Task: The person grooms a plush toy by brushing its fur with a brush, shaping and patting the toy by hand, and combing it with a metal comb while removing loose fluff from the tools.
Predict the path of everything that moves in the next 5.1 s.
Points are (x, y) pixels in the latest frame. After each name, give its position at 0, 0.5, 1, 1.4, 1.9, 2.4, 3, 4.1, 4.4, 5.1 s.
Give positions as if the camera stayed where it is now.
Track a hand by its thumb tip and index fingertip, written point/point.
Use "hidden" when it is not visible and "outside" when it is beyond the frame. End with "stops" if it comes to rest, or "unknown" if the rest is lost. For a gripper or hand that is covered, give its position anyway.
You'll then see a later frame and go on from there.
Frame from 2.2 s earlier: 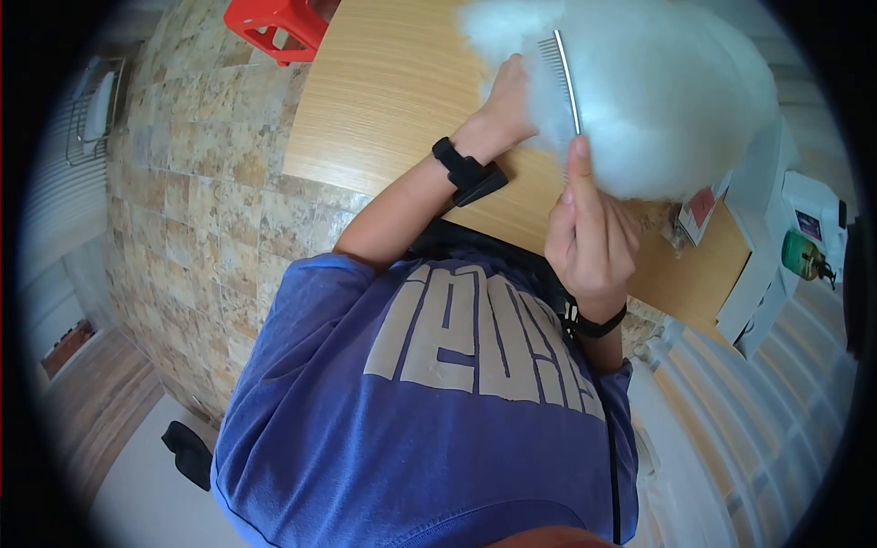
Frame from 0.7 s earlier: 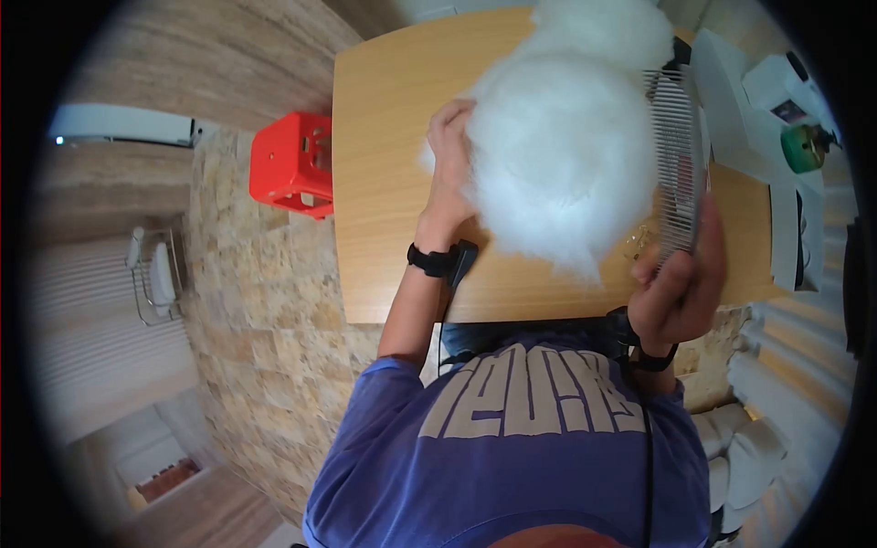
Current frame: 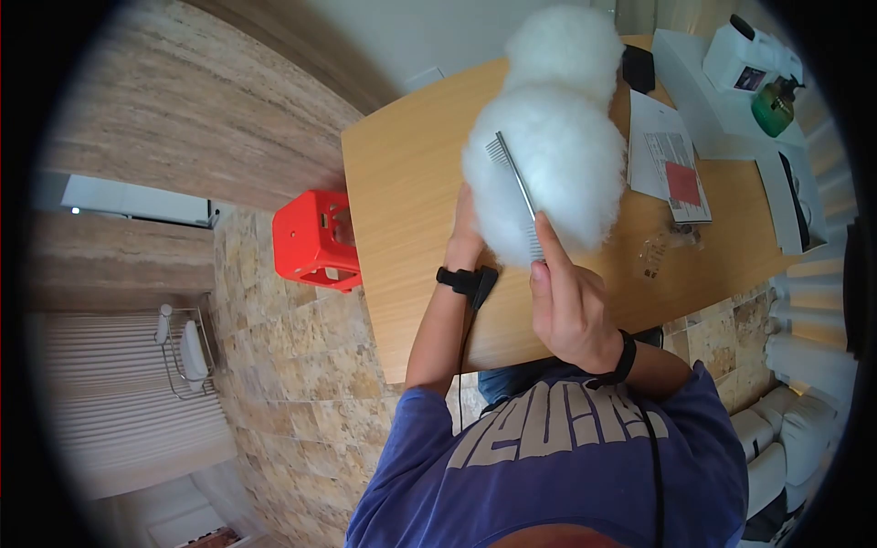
white fluffy plush toy: (551, 144) (572, 138) (596, 132) (591, 128) (589, 124) (598, 129) (595, 130) (592, 131) (596, 131) (584, 126)
metal comb: (518, 195) (556, 147) (592, 174) (573, 159) (544, 163) (576, 189) (582, 177) (613, 168) (639, 169) (544, 158)
left hand: (531, 203)/(523, 168) (547, 203)/(543, 173) (548, 227)/(537, 100) (606, 226)/(592, 120) (586, 173)/(584, 114) (589, 189)/(577, 94) (594, 183)/(581, 91) (579, 176)/(573, 77) (590, 185)/(592, 97) (604, 175)/(588, 106)
right hand: (532, 264)/(545, 216) (612, 197)/(590, 150) (624, 203)/(619, 181) (608, 183)/(606, 176) (572, 216)/(576, 182) (594, 235)/(603, 202) (598, 223)/(611, 223) (660, 215)/(654, 204) (663, 189)/(669, 186) (577, 181)/(586, 180)

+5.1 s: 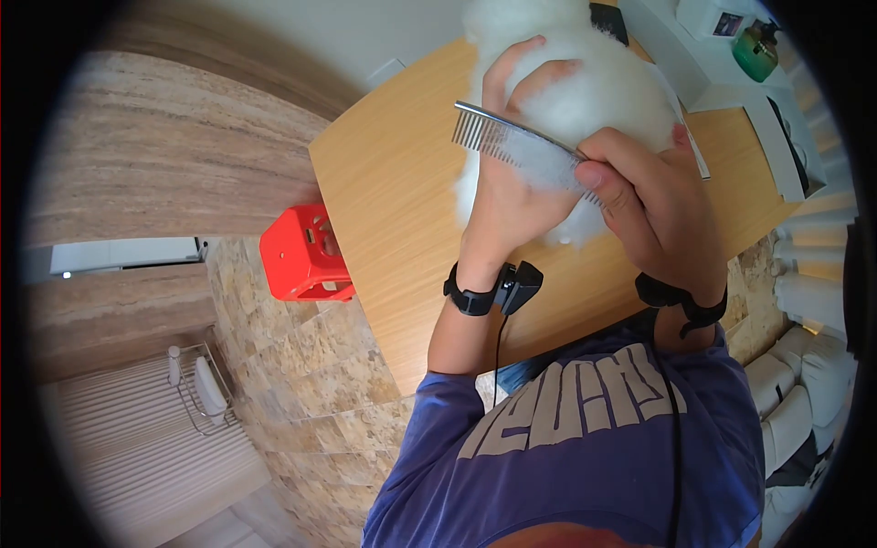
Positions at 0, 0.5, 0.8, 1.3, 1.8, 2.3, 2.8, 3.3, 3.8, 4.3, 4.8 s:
white fluffy plush toy: (575, 103) (593, 105) (620, 114) (616, 119) (622, 108) (616, 77) (577, 78) (567, 83) (529, 33) (480, 125) (616, 130)
metal comb: (534, 148) (533, 168) (557, 179) (553, 187) (481, 358) (648, 54) (574, 147) (543, 253) (607, 207) (666, 200) (744, 186)
left hand: (603, 155)/(575, 77) (594, 154)/(580, 81) (597, 159)/(587, 83) (601, 163)/(590, 90) (571, 111)/(555, 69) (588, 125)/(520, 60) (532, 158)/(503, 107) (511, 146)/(499, 114) (496, 121)/(487, 101) (459, 213)/(448, 190) (542, 189)/(522, 140)
right hand: (578, 172)/(588, 168) (580, 221)/(588, 190) (599, 237)/(609, 219) (592, 249)/(604, 223) (547, 369)/(562, 356) (679, 89)/(675, 90) (600, 200)/(610, 194) (583, 276)/(603, 268) (635, 236)/(651, 226) (682, 219)/(684, 211) (765, 223)/(745, 208)

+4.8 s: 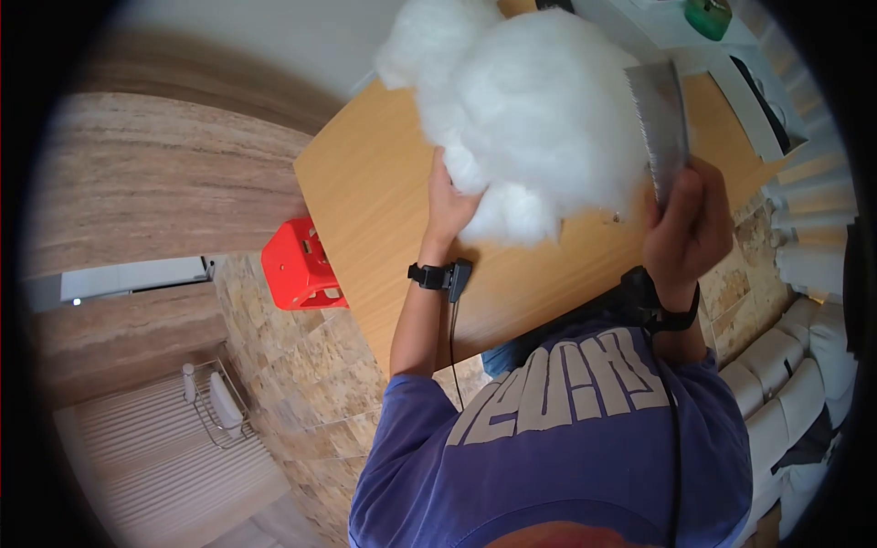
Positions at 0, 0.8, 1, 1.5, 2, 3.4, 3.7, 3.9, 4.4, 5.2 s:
white fluffy plush toy: (528, 112) (512, 137) (510, 145) (517, 153) (521, 167) (485, 197) (450, 197) stops
metal comb: (662, 137) (467, 231) (458, 260) (528, 258) (487, 256) (445, 326) (448, 310) (447, 292) (445, 247) (524, 206)
small tuft of white fluff: hidden hidden hidden hidden hidden (469, 329) (473, 315) (476, 300) (454, 259) (317, 293)
left hand: (489, 180)/(465, 137) (486, 179)/(478, 151) (487, 178)/(474, 150) (479, 177)/(480, 154) (482, 180)/(475, 149) (491, 181)/(438, 114) (465, 212)/(414, 127) (454, 270)/(414, 171) (467, 298)/(454, 273) (290, 305)/(313, 278)
right hand: (691, 170)/(670, 160) (503, 251)/(503, 240) (485, 273)/(492, 263) (525, 288)/(541, 268) (496, 280)/(508, 264) (472, 336)/(475, 321) (479, 324)/(483, 308) (477, 312)/(483, 293) (473, 284)/(484, 267) (539, 251)/(529, 233)

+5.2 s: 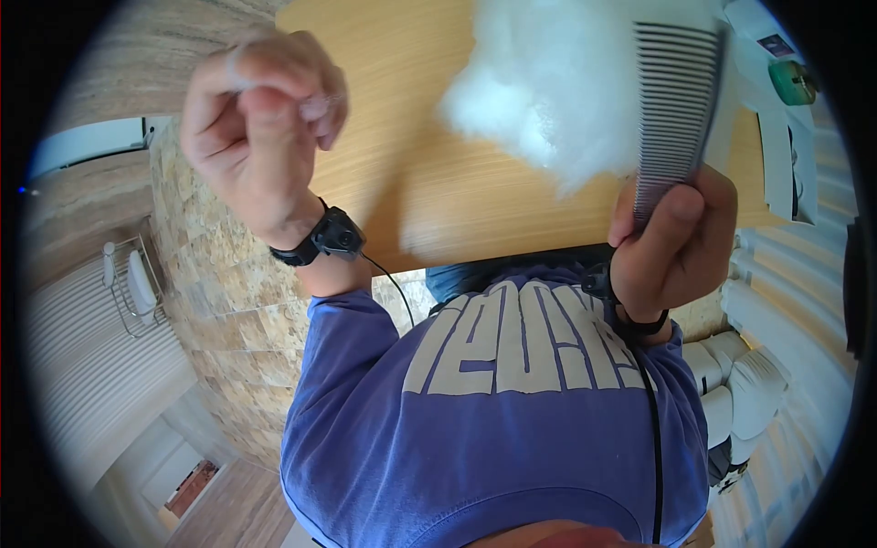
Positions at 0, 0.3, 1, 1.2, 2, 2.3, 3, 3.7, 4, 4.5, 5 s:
white fluffy plush toy: (589, 82) (589, 82) (589, 82) (589, 82) (589, 82) (589, 82) (589, 82) (589, 82) (603, 64) (600, 68) (582, 63)
metal comb: (674, 123) (706, 150) (713, 191) (714, 193) (716, 192) (719, 188) (735, 168) (749, 131) (590, 146) (523, 201) (527, 133)
small tuft of white fluff: (315, 107) (243, 135) (369, 61) (423, 66) (366, 36) hidden hidden hidden (379, 75) stops
left hand: (256, 112)/(311, 85) (160, 232)/(209, 139) (301, 87)/(313, 24) (374, 74)/(395, 28) (324, 33)/(333, 59) (260, 26)/(280, 68) (335, 23)/(327, 38) (412, 18)/outside (533, 103)/(512, 33) (500, 86)/(505, 34) (513, 88)/(514, 46)
right hand: (681, 182)/(654, 154) (707, 213)/(667, 182) (703, 217)/(670, 194) (702, 218)/(673, 198) (706, 218)/(674, 197) (709, 214)/(677, 195) (729, 199)/(699, 180) (749, 182)/(730, 165) (605, 174)/(610, 171) (546, 211)/(552, 208) (553, 157)/(551, 164)

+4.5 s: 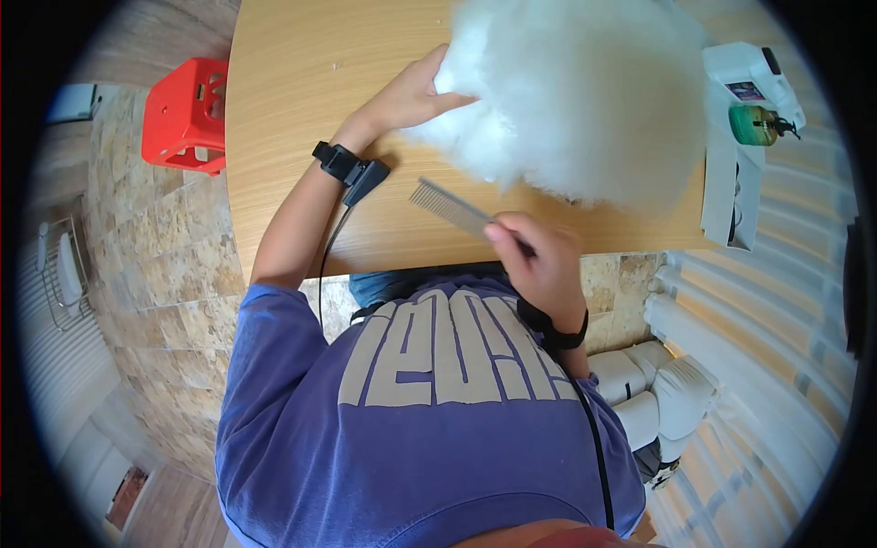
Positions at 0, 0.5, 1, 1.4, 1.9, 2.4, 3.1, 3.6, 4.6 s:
metal comb: (466, 215) (477, 146) (585, 130) (474, 176) (538, 139) (487, 171) (402, 256) (523, 120) (501, 142)
left hand: (456, 94)/(473, 44) (468, 98)/(478, 57) stops
right hand: (489, 227)/(494, 224) (501, 173)/(497, 179) (589, 175)/(577, 175) (493, 207)/(494, 201) (536, 192)/(542, 168) (473, 233)/(460, 225) (446, 292)/(427, 294) (490, 193)/(508, 149) (500, 178)/(500, 178)

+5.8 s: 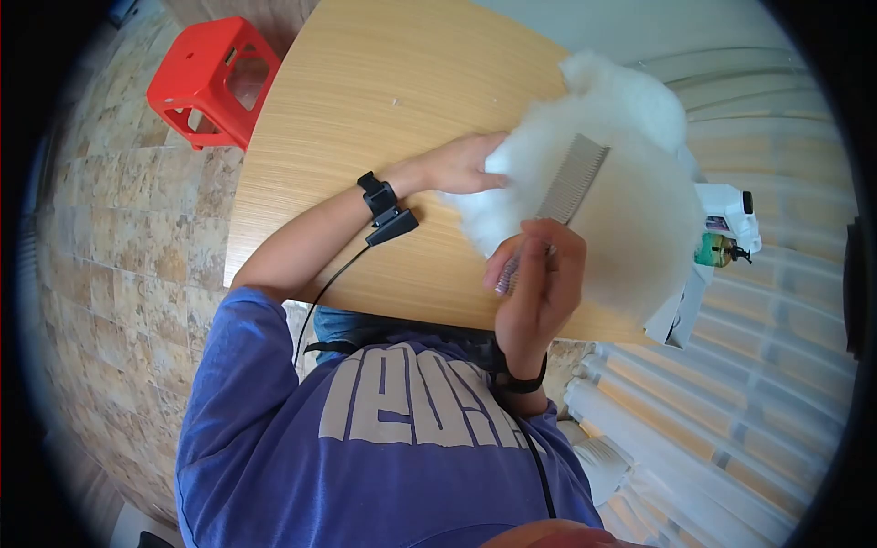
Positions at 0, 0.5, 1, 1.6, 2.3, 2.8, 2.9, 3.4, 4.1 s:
white fluffy plush toy: (603, 189) (602, 190) (598, 192) (598, 193) (613, 224) stops
metal comb: (562, 203) (541, 168) (511, 207) (502, 213) (545, 240) (577, 241) (577, 237) (597, 256) (591, 259)
left hand: (506, 180)/(526, 146) (508, 180)/(523, 150) (502, 178)/(525, 149) (509, 189)/(528, 147) (547, 134)/(550, 140) (560, 274)/(577, 262) (584, 264)/(572, 256) (587, 189)/(582, 180) (570, 312)/(557, 290)
right hand: (531, 242)/(526, 224) (513, 190)/(518, 175) (479, 253)/(477, 246) (480, 279)/(483, 280) (513, 294)/(553, 294) (535, 296)/(580, 295) (540, 294)/(580, 297) (552, 306)/(592, 305) (522, 325)/(594, 294)

